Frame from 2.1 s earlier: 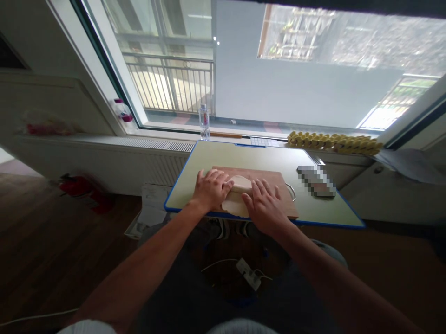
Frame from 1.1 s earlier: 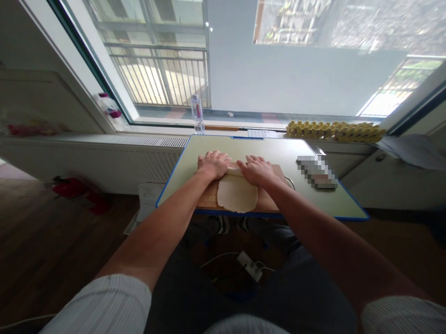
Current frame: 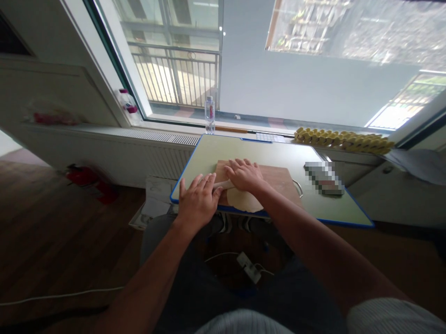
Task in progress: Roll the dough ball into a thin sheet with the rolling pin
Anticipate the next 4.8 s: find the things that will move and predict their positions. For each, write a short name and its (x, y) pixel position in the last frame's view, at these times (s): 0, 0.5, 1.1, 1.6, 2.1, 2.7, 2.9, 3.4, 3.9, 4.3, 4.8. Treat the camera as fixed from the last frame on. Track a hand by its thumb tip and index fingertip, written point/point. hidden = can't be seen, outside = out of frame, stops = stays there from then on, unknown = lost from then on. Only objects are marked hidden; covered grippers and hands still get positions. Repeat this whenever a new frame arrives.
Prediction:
wooden rolling pin: (224, 185) (222, 180) (242, 189) (246, 177) (245, 173) (251, 186) (256, 183) (256, 171) (255, 175) (252, 186) (251, 171)
left hand: (220, 188)/(218, 175) (218, 180)/(216, 175) (237, 185)/(237, 176) (241, 163)/(239, 159) (241, 160)/(242, 156) (242, 173)/(242, 169) (251, 170)/(249, 163) (255, 156)/(254, 154) (252, 161)/(250, 157) (246, 181)/(240, 167) (248, 157)/(244, 154)
right hand: (226, 170)/(225, 164) (223, 161)/(224, 158) (251, 182)/(253, 174) (251, 165)/(253, 164) (253, 161)/(254, 160) (258, 192)/(258, 187) (265, 182)/(267, 173) (266, 164)/(269, 164) (265, 170)/(267, 170) (263, 191)/(269, 179) (260, 165)/(263, 164)

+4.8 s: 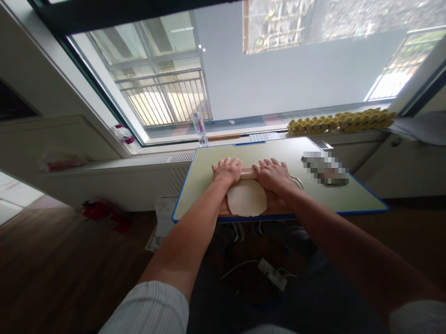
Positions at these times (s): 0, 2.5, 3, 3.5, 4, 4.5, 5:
wooden rolling pin: (248, 175) (240, 184) (242, 193) (242, 179) (241, 176) (242, 183) (240, 173)
left hand: (241, 162)/(238, 159) (234, 175)/(230, 171) (234, 184)/(233, 178) (235, 166)/(234, 165) (237, 162)/(237, 160) (237, 172)/(233, 169) (237, 155)/(231, 156)
right hand: (254, 167)/(258, 166) (244, 176)/(249, 172) (248, 187)/(253, 176) (243, 166)/(248, 166) (247, 163)/(248, 163) (246, 175)/(251, 175) (242, 156)/(248, 157)

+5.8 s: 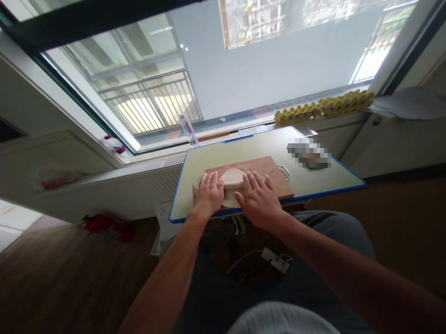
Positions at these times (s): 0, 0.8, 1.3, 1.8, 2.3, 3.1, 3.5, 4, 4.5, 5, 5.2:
wooden rolling pin: (233, 186) (233, 190) (246, 176) (259, 169) (260, 166) (240, 182) (243, 178) (246, 172) (241, 186) (242, 174) (243, 175)
left hand: (221, 181)/(217, 172) (220, 192)/(222, 187) (224, 170)/(229, 167) (231, 176)/(231, 169) (229, 168)/(229, 168) (219, 166)/(221, 164) (229, 164)/(230, 162) (235, 157)/(235, 155) (225, 180)/(221, 173) (230, 165)/(230, 158) (234, 164)/(234, 158)
right hand: (236, 191)/(243, 174) (244, 192)/(244, 187) (260, 184)/(264, 183) (270, 181)/(273, 180) (271, 178)/(273, 178) (254, 187)/(257, 183) (249, 173)/(252, 172) (255, 162)/(257, 159) (250, 188)/(257, 174) (247, 164)/(252, 156) (250, 163)/(253, 156)

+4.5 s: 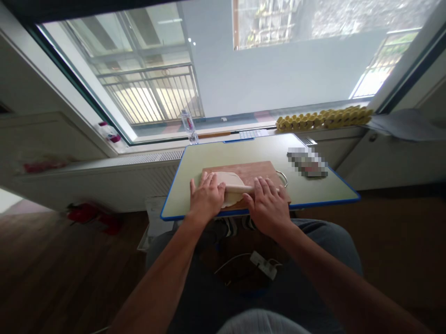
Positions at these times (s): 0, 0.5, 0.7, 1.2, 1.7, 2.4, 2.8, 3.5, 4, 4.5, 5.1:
wooden rolling pin: (238, 189) (240, 177) (241, 177) (240, 181) (235, 186) (238, 172) (232, 173) (240, 177) (238, 181) (235, 182) (238, 175)
flat dough sheet: (226, 189) (226, 189) (226, 189) (226, 189) (226, 189) (229, 177) stops
left hand: (223, 181)/(219, 173) (229, 166)/(229, 159) (233, 166)/(233, 160) (231, 176)/(230, 168) (231, 202)/(215, 180) (219, 177)/(216, 166) (222, 160)/(221, 155) (229, 157)/(227, 156) (227, 165)/(226, 159) (224, 169)/(223, 161) (227, 157)/(223, 154)
right hand: (247, 192)/(255, 178) (246, 167)/(252, 160) (249, 166)/(253, 160) (247, 174)/(242, 168) (249, 185)/(244, 180) (247, 175)/(245, 171) (240, 168)/(241, 165) (247, 168)/(249, 163) (245, 176)/(249, 168) (243, 177)/(249, 168) (241, 162)/(248, 157)

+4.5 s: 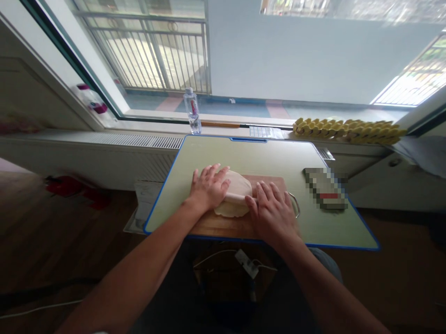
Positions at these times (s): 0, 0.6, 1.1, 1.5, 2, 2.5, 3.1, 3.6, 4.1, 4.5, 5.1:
wooden rolling pin: (238, 199) (242, 186) (240, 203) (239, 214) (241, 208) (257, 198) (245, 192) (245, 185) (245, 183) (245, 183) (246, 187)
left hand: (228, 180)/(227, 167) (233, 163)/(229, 156) (228, 189)/(227, 174) (226, 206)/(223, 187) (219, 177)/(216, 170) (233, 178)/(242, 169) (232, 176)/(240, 168) (237, 174)/(247, 169) (233, 170)/(234, 164) (233, 164)/(232, 162) (235, 172)/(234, 165)
right hand: (250, 197)/(256, 184) (249, 174)/(258, 166) (249, 203)/(257, 189) (250, 222)/(257, 202) (263, 217)/(258, 207) (280, 207)/(274, 198) (266, 199)/(259, 191) (260, 190)/(253, 181) (257, 179)/(255, 178) (255, 173)/(254, 165) (257, 179)/(259, 172)

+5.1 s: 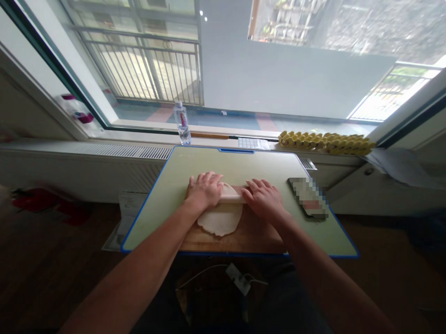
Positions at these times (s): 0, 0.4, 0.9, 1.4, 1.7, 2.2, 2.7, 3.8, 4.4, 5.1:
wooden rolling pin: (233, 199) (235, 204) (234, 194) (234, 198) (234, 203) (238, 217) (235, 210) (235, 207) (233, 217) (234, 196)
left hand: (222, 183)/(222, 176) (221, 189)/(222, 180) (222, 176)/(221, 171) (224, 180)/(223, 174) (223, 187)/(221, 178) (224, 213)/(214, 195) (224, 193)/(221, 181) (227, 189)/(224, 179) (226, 210)/(222, 192) (226, 178)/(222, 171)
right hand: (244, 190)/(246, 183) (244, 196)/(248, 190) (243, 183)/(246, 177) (245, 188)/(249, 181) (246, 194)/(253, 187) (250, 221)/(262, 206) (242, 202)/(245, 194) (241, 198)/(245, 193) (237, 211)/(240, 198) (232, 178)/(239, 172)

